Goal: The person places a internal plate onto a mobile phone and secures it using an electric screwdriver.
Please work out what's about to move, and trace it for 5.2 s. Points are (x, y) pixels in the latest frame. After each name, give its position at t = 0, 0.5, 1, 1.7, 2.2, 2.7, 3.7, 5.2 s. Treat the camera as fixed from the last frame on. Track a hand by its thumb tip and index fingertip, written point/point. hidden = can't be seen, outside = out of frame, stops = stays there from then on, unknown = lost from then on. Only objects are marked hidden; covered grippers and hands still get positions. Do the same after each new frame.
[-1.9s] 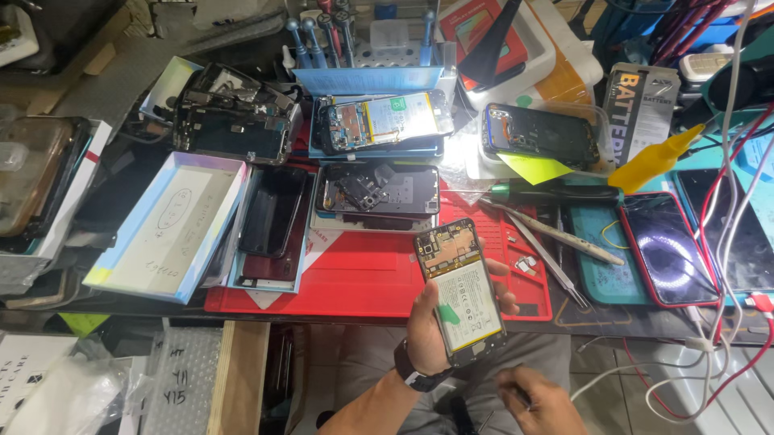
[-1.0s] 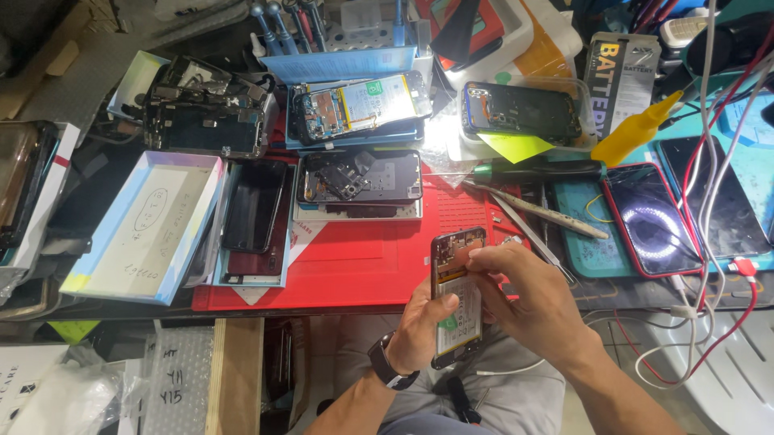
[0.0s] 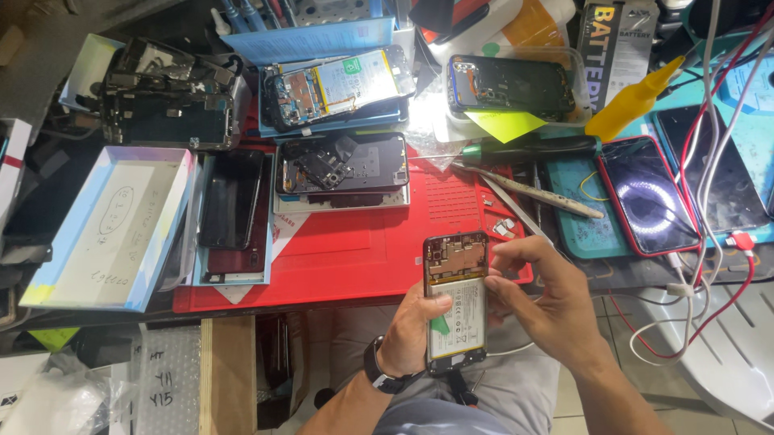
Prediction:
opened phone with white battery and green pull tab: (456, 302) (454, 303) (457, 307) (457, 312) (429, 308) (405, 307) (388, 304) (383, 302)
black internal cover plate: (322, 163) (322, 163) (322, 163) (322, 163) (322, 163) (322, 163) (315, 158) (358, 133)
left hand: (445, 300)/(486, 265) (447, 302)/(468, 269) (448, 302)/(474, 275) (449, 305)/(472, 279) (417, 302)/(454, 275) (390, 297)/(425, 261) (375, 289)/(405, 259) (374, 290)/(402, 264)
right hand: (491, 282)/(498, 252) (473, 290)/(467, 259) (476, 285)/(493, 222) (472, 283)/(473, 242) (462, 250)/(456, 212) (309, 185)/(286, 134) (304, 184)/(299, 135) (351, 123)/(343, 120)

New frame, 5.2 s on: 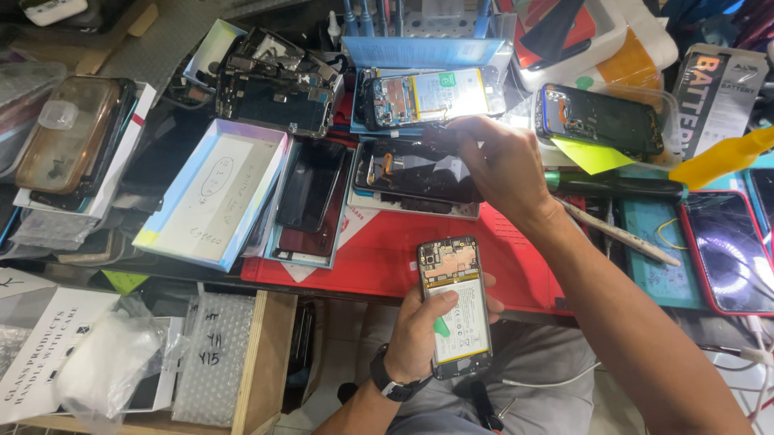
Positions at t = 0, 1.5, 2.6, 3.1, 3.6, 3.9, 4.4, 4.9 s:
opened phone with white battery and green pull tab: (456, 307) (504, 323) (457, 300) (452, 298) (461, 296) (461, 293) (462, 294) (486, 317)
black internal cover plate: (443, 143) (523, 282) (495, 254) (537, 235) (525, 254) (509, 299) (514, 308) (499, 282)
left hand: (451, 294)/(480, 275) (504, 313)/(532, 302) (455, 293)/(477, 260) (450, 293)/(471, 260) (449, 279)/(480, 254) (451, 277)/(484, 255) (455, 282)/(485, 257) (482, 303)/(515, 273)
right hand: (458, 132)/(450, 128) (574, 288)/(570, 232) (530, 273)/(523, 232) (576, 231)/(571, 213) (560, 260)/(559, 222) (554, 306)/(563, 298) (554, 329)/(556, 324) (539, 275)/(537, 251)

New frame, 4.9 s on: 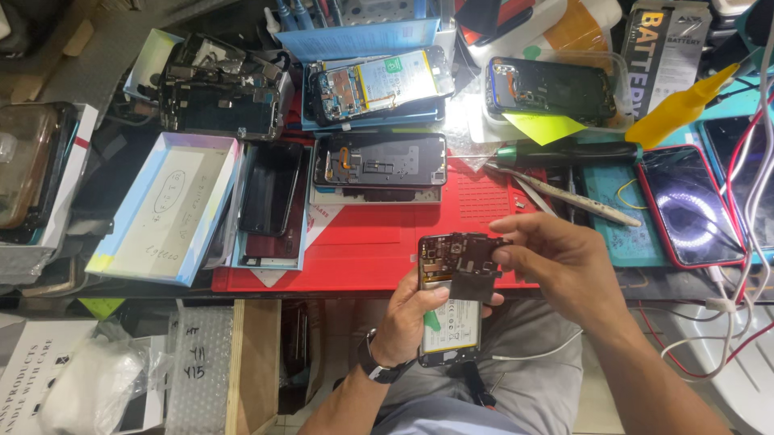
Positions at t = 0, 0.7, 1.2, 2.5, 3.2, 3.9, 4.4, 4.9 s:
opened phone with white battery and green pull tab: (450, 304) (455, 306) (454, 307) (468, 309) (457, 308) (442, 297) (447, 302) (449, 301)
black internal cover plate: (474, 265) (456, 271) (456, 273) (472, 273) (450, 275) (437, 262) (441, 265) (446, 266)
left hand: (443, 291)/(475, 257) (436, 280)/(478, 263) (437, 281)/(478, 264) (452, 284)/(464, 263) (447, 274)/(449, 232) (430, 263)/(436, 215) (436, 265)/(441, 215) (443, 263)/(450, 223)
right hand: (501, 255)/(497, 231) (479, 265)/(476, 247) (486, 257)/(483, 235) (463, 259)/(460, 245) (538, 298)/(539, 250) outside unknown

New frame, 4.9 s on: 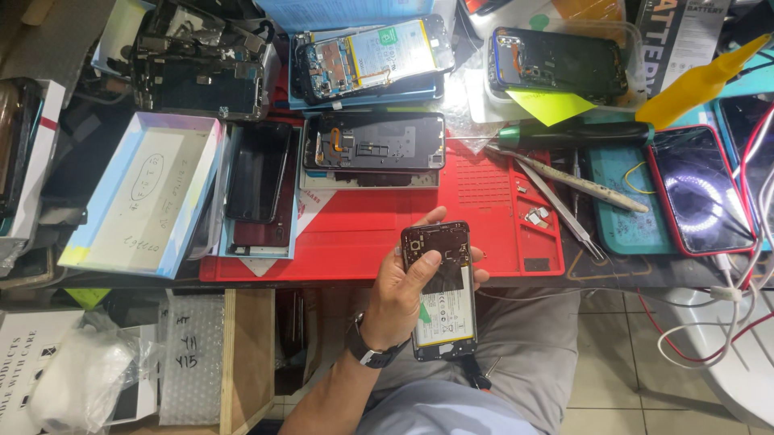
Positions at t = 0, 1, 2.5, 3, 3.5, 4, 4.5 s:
gray electric screwdriver: hidden (646, 227) (614, 229) (640, 246) (585, 243) (569, 238) (599, 223)
left hand: (435, 253)/(443, 208) (434, 249)/(447, 212) (432, 244)/(460, 233) (433, 245)/(464, 238) (432, 246)/(454, 232) (430, 247)/(451, 240) (426, 243)/(459, 237)
right hand: outside (677, 232)/(633, 206) (611, 228)/(622, 199) (630, 260)/(646, 218) (554, 269)/(580, 215) (538, 260)/(562, 208) (583, 248)/(597, 196)

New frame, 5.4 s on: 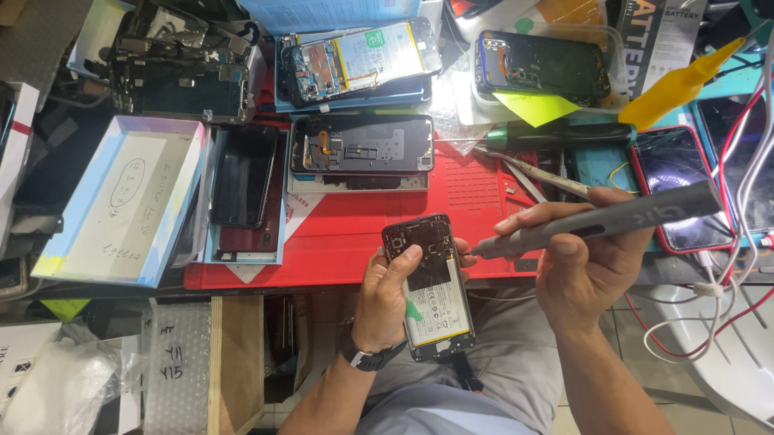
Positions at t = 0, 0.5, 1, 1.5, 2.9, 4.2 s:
gray electric screwdriver: (595, 222) (597, 225) (598, 226) (613, 241) (557, 254) (540, 281)
right hand: (564, 240)/(592, 198) (572, 244)/(594, 201) (574, 242)/(594, 201) (584, 261)/(612, 212) (520, 272)/(553, 224) (497, 286)/(526, 248)

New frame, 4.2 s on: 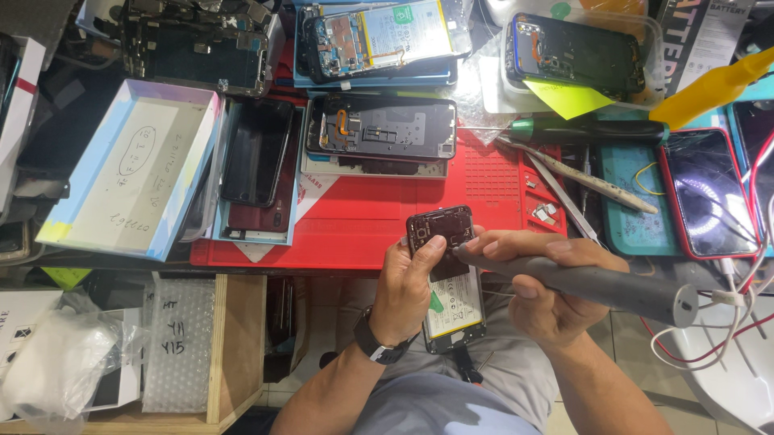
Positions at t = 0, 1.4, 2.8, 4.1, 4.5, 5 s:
gray electric screwdriver: (573, 279) (625, 241) (572, 234) (633, 263) (634, 276) (634, 291)
left hand: (438, 238)/(468, 231) (441, 241)/(471, 226) (443, 242)/(460, 204) (437, 236)/(455, 198) (430, 231)/(446, 193) (424, 223)/(441, 189)
right hand: (526, 281)/(561, 244) (593, 257)/(623, 217) (546, 256)/(570, 203) (595, 279)/(630, 231) (598, 292)/(638, 249) (595, 304)/(635, 259)

